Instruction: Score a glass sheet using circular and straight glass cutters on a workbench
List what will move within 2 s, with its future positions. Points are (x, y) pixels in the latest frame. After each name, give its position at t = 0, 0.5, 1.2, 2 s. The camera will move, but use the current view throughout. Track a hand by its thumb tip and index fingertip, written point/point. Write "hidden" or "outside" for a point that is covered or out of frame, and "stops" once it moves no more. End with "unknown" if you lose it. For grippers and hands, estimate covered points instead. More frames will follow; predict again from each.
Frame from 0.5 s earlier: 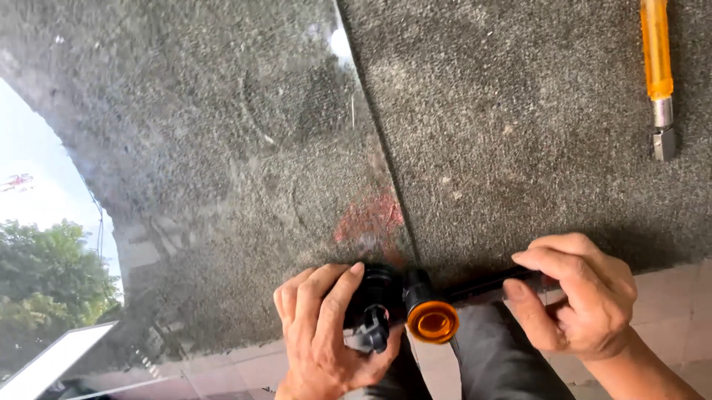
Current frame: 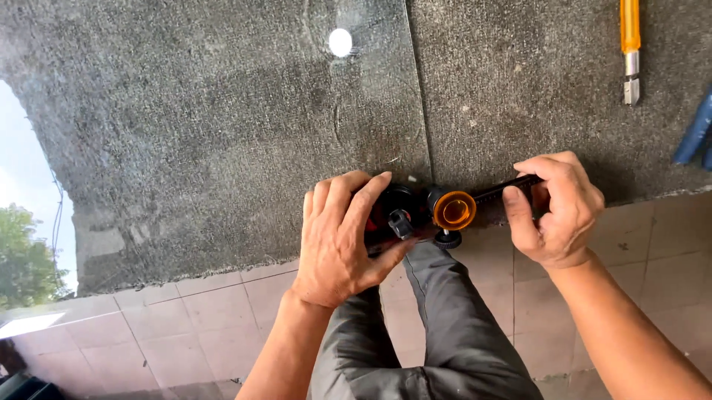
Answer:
black circular glass cutter with orange knob: (445, 208) (447, 208) (449, 209) (400, 173)
left hand: (417, 239)/(386, 175) (422, 241)/(387, 181) (411, 231)/(392, 184) (409, 230)/(378, 192)
right hand: (509, 186)/(522, 166) (509, 187)/(519, 166) (512, 189)/(523, 170) (379, 94)/(363, 65)

